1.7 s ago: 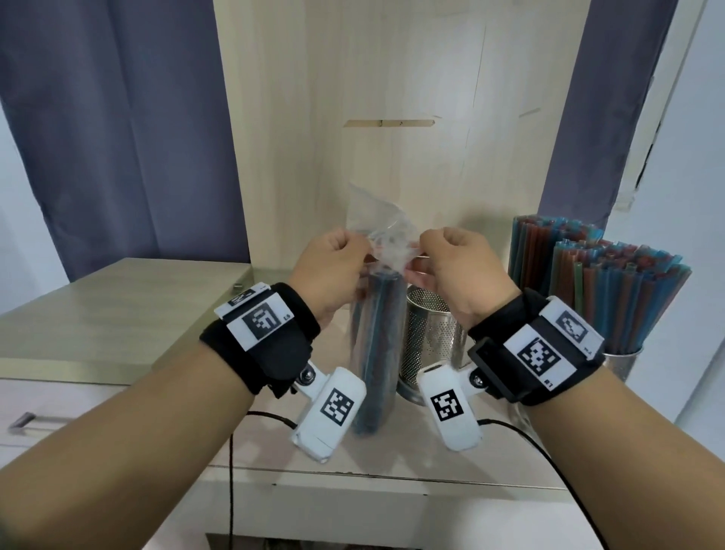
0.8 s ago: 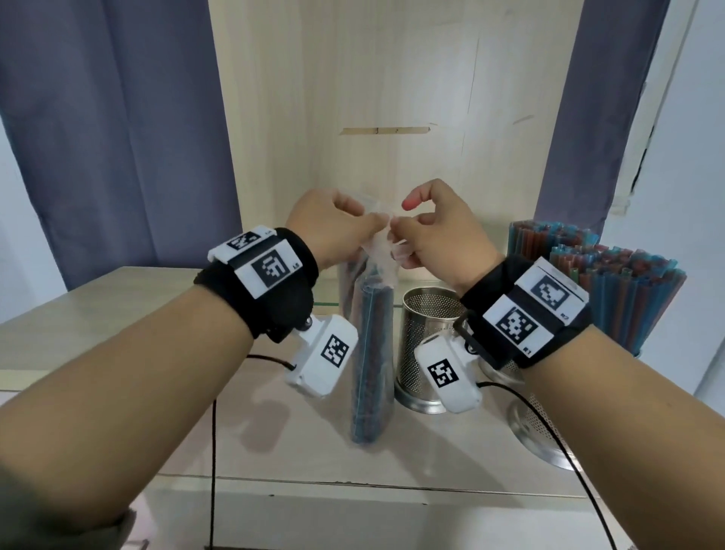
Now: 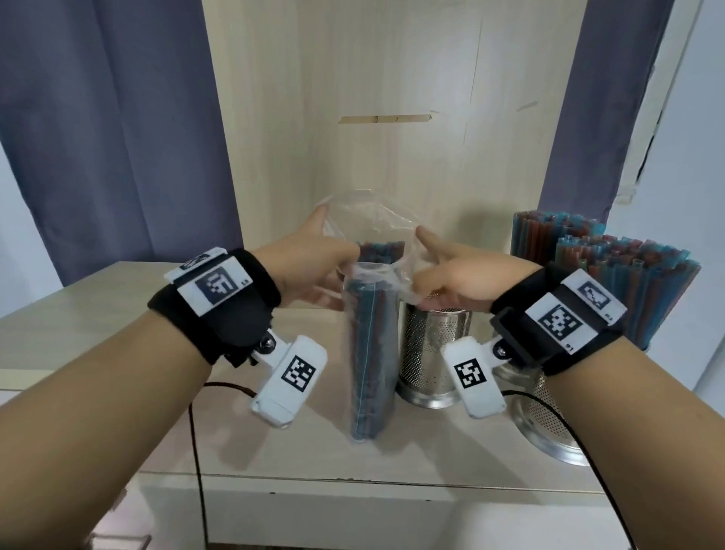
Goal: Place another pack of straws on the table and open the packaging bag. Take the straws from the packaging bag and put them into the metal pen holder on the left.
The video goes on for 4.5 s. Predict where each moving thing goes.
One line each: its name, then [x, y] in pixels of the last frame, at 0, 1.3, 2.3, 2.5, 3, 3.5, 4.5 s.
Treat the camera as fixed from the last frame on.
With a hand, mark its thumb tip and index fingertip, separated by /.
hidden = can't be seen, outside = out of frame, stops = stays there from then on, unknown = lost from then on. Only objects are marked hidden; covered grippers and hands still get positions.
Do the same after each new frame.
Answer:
clear plastic bag of straws: [373, 340] [365, 341] [341, 340] [348, 333] [349, 331] [354, 329] [335, 318]
left hand: [351, 262]/[342, 194] [363, 355]/[319, 245] [347, 353]/[320, 280] [351, 346]/[321, 277] [362, 354]/[323, 298] [365, 353]/[329, 277] [351, 334]/[292, 276]
right hand: [399, 300]/[415, 229] [365, 361]/[409, 245] [331, 365]/[349, 314] [343, 351]/[362, 309] [353, 347]/[367, 316] [358, 297]/[360, 287] [337, 258]/[346, 251]

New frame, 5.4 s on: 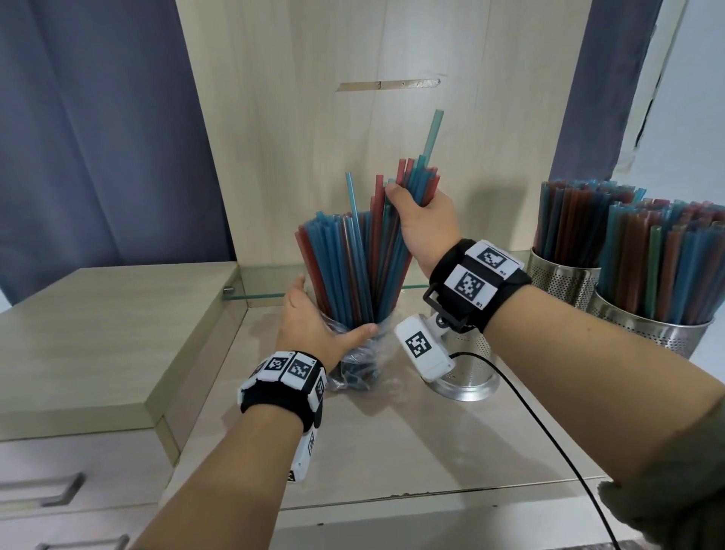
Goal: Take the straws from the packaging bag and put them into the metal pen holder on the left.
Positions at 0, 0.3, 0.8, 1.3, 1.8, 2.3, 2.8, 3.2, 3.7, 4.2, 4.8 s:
bunch of blue and red straws: [404, 232] [411, 216] [427, 180] [514, 147] [474, 262] [459, 263] stops
bunch of blue and red straws: hidden hidden hidden hidden hidden hidden hidden hidden hidden [396, 275] [409, 223]
left hand: [375, 328]/[302, 276] [375, 328]/[317, 283] [376, 332]/[319, 287] [374, 331]/[320, 286] [373, 330]/[321, 286] [375, 333]/[322, 289] [377, 335]/[321, 286] [381, 339]/[330, 280] [385, 335]/[319, 290] stops
right hand: [389, 184]/[384, 194] [400, 163]/[396, 169] [414, 118]/[420, 120] [502, 78]/[506, 82] [445, 232]/[455, 239] [397, 251]/[423, 214] [342, 265]/[388, 250] [346, 276]/[360, 247] [359, 253]/[372, 223] [369, 261]/[371, 258] [394, 182]/[397, 187]

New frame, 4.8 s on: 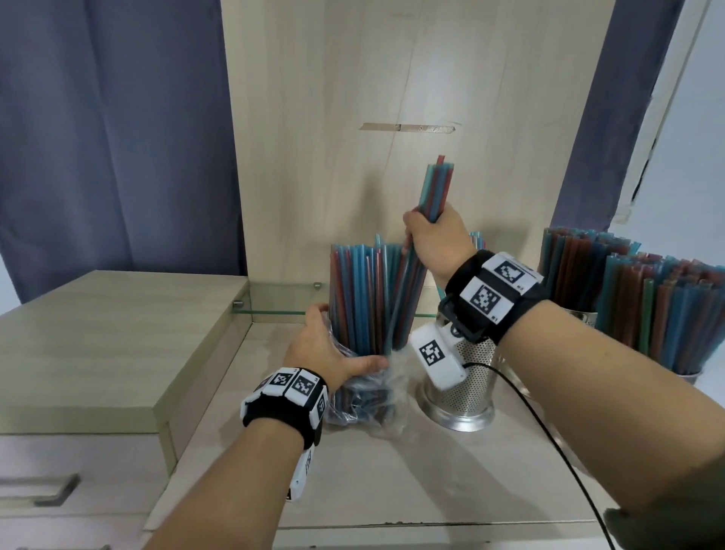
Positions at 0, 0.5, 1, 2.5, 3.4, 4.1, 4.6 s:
clear plastic bag of straws: [362, 338] [365, 338] [363, 337] [371, 343] [382, 339] [391, 338] [408, 326]
perforated metal pen holder: [462, 383] [462, 383] [462, 383] [462, 383] [462, 383] [480, 364] [475, 361]
bunch of blue and red straws: [419, 255] [476, 228] [407, 354] [531, 175] [480, 294] hidden hidden
left hand: [388, 364]/[331, 308] [387, 365]/[331, 308] [383, 368]/[331, 305] [389, 373]/[336, 306] [389, 373]/[336, 306] [389, 370]/[334, 307] [368, 335]/[314, 296]
right hand: [408, 216]/[410, 221] [458, 188]/[459, 188] [388, 293]/[396, 316] [516, 119]/[525, 112] [461, 252]/[490, 244] [458, 343]/[505, 288] [446, 344]/[495, 294]

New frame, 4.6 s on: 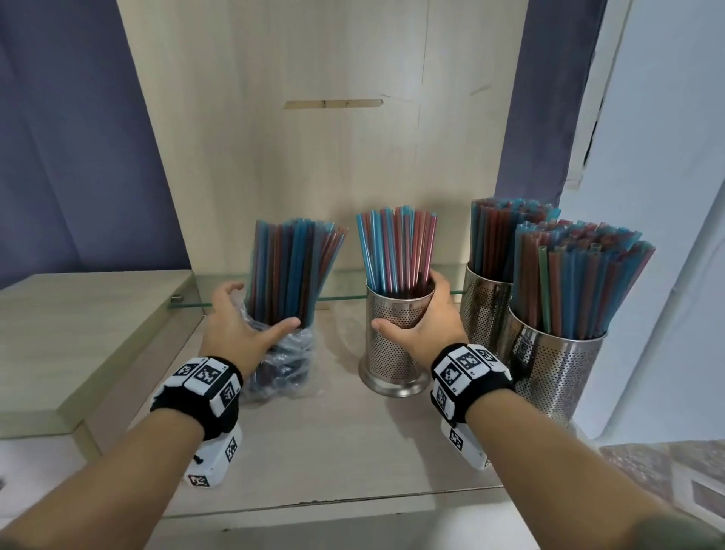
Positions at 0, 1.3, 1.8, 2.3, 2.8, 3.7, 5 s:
clear plastic bag of straws: [283, 312] [310, 313] [329, 313] [329, 313] [329, 313] [329, 313] [312, 325]
bunch of blue and red straws: hidden [262, 283] [247, 248] [217, 127] [360, 176] [383, 258] hidden
left hand: [294, 321]/[239, 286] [277, 264]/[266, 273] [260, 202]/[257, 217] [204, 66]/[211, 87] [356, 90]/[360, 125] [412, 247]/[360, 198] [311, 280]/[271, 288]

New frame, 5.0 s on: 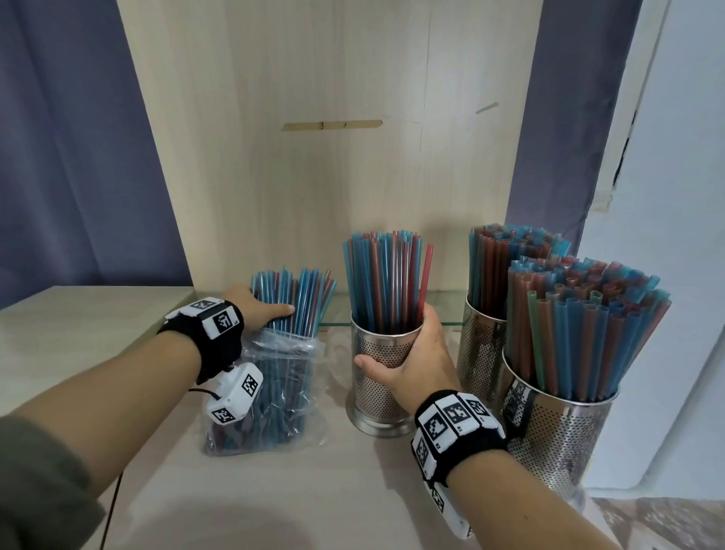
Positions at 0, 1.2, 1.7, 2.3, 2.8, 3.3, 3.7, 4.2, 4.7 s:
clear plastic bag of straws: [278, 363] [266, 383] stops
bunch of mostly blue straws: [270, 323] [248, 268] [221, 172] [295, 166] [339, 232] [373, 279] [377, 283] [383, 294] hidden
left hand: [300, 305]/[261, 311] [252, 220]/[252, 226] [207, 102]/[201, 106] [280, 80]/[275, 99] [337, 175]/[330, 174] [399, 240]/[381, 242] [396, 254]/[357, 215] [416, 264]/[384, 235] [341, 230]/[310, 206]

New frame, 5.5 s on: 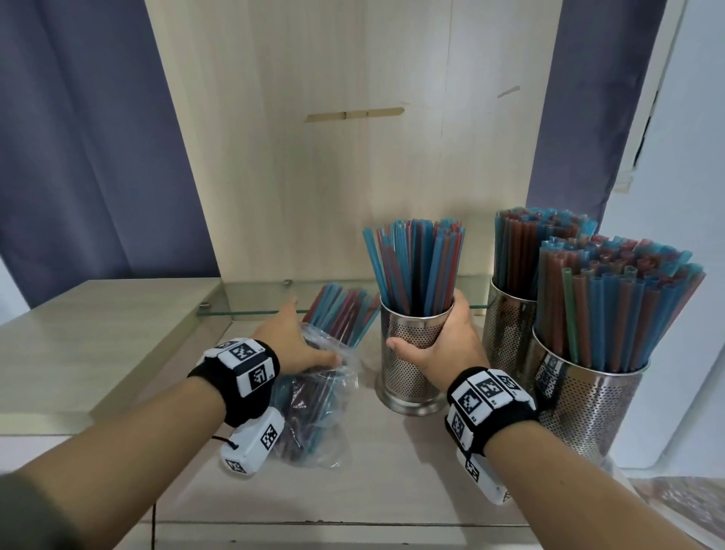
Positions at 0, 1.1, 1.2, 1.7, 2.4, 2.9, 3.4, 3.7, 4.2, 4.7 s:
clear plastic bag of straws: [317, 380] [301, 364] [295, 331] [307, 330] [316, 333] [313, 342] stops
bunch of red and blue straws: hidden hidden hidden hidden [300, 297] [283, 278] [255, 217] [219, 133] [356, 184] [366, 187]
left hand: [345, 359]/[295, 298] [318, 315]/[260, 269] [309, 289]/[240, 251] [319, 296]/[255, 266] [321, 280]/[301, 290] [292, 245]/[288, 254] [251, 160]/[244, 162] [203, 44]/[181, 54] [364, 93]/[359, 105] [361, 93]/[355, 111]

